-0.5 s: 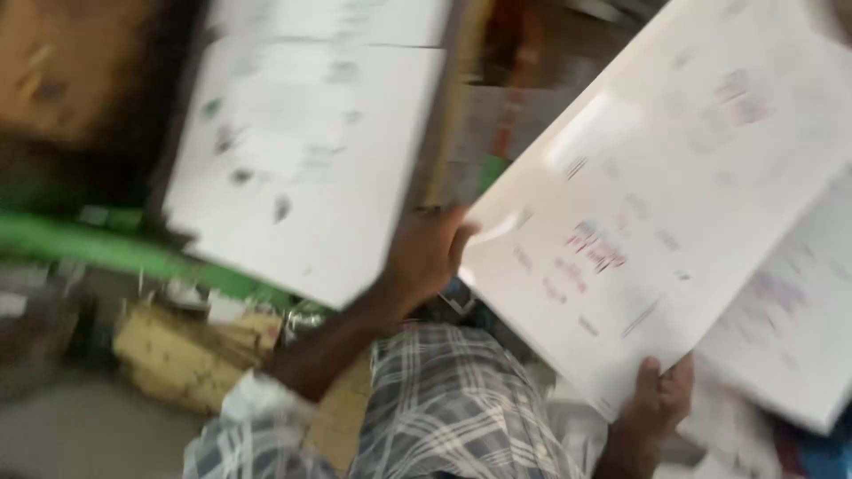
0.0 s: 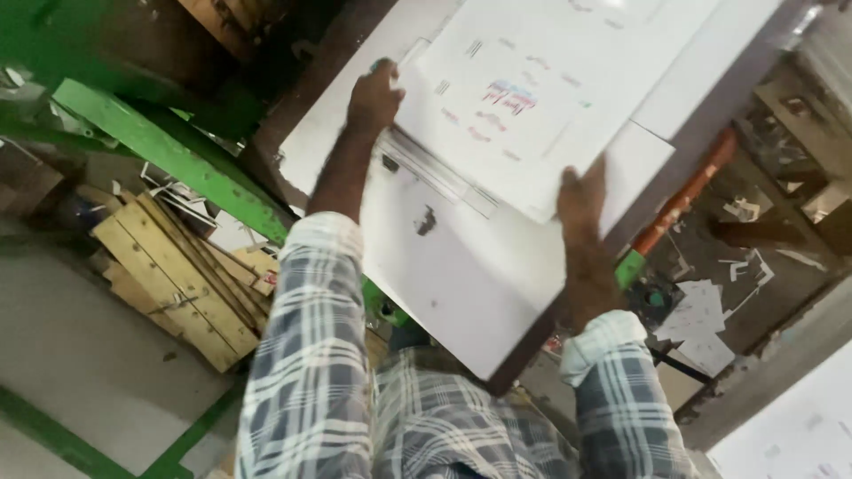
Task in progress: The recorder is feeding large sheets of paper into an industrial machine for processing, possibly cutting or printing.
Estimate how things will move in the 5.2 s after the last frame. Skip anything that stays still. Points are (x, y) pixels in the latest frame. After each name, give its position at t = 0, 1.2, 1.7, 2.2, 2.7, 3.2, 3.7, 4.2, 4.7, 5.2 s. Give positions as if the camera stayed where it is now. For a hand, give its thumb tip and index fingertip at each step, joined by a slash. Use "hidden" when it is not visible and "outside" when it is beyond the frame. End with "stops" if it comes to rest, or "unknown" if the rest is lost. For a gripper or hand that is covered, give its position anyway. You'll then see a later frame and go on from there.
white printed paper sheet: (805, 432) (805, 432) (812, 445) (806, 458) (813, 438) (738, 252) (511, 70) hidden hidden hidden
white printed paper sheet: hidden hidden hidden hidden hidden (819, 433) (819, 433) (819, 433) (819, 433) (832, 450)
left hand: (407, 93)/(399, 78) (547, 406)/(550, 388) (574, 401)/(578, 383) (676, 458)/(673, 435) (707, 434)/(702, 423) (564, 212)/(575, 180) (362, 107)/(357, 103) (457, 289)/(465, 270) (536, 385)/(542, 369) (594, 417)/(599, 398)
right hand: (575, 170)/(610, 153) (714, 430)/(766, 466) (709, 434)/(739, 474) (717, 432)/(736, 459) outside (718, 407)/(716, 396) (528, 168)/(566, 133) (491, 144)/(513, 125) (695, 417)/(747, 453) (706, 427)/(722, 466)

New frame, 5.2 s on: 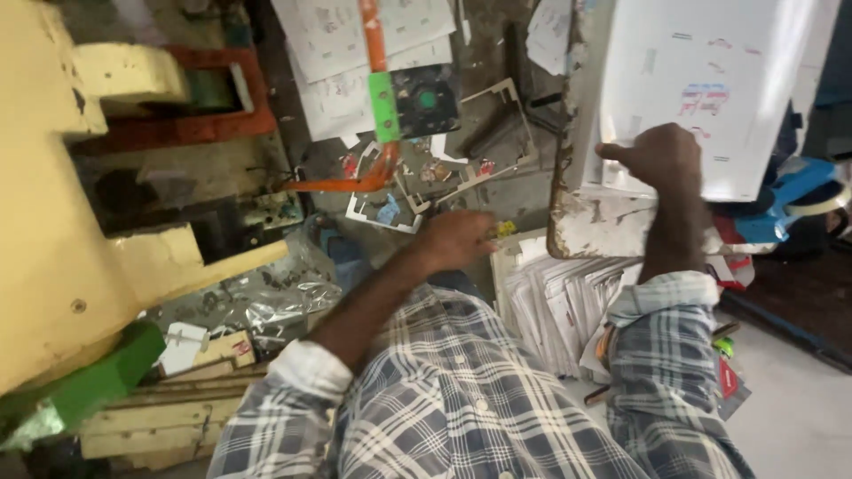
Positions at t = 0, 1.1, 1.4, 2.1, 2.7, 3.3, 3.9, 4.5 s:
white printed paper sheet: (703, 73) outside (8, 14) (2, 120) hidden hidden hidden hidden
white printed paper sheet: hidden (679, 71) (679, 71) (679, 71) (679, 71) (703, 65) (633, 107) (691, 99)
left hand: (497, 247)/(493, 223) (98, 179)/(38, 130) (14, 199)/outside (284, 288)/(262, 262) (487, 278)/(484, 246) (627, 168)/(605, 155) (495, 209)/(492, 188) (571, 158)/(565, 150)
right hand: (603, 151)/(640, 169) (495, 133)/(491, 96) (192, 80)/(187, 47) (244, 140)/(234, 71) (574, 144)/(629, 130) (592, 136)/(626, 145) (641, 254)/(652, 243) (680, 228)/(676, 232)

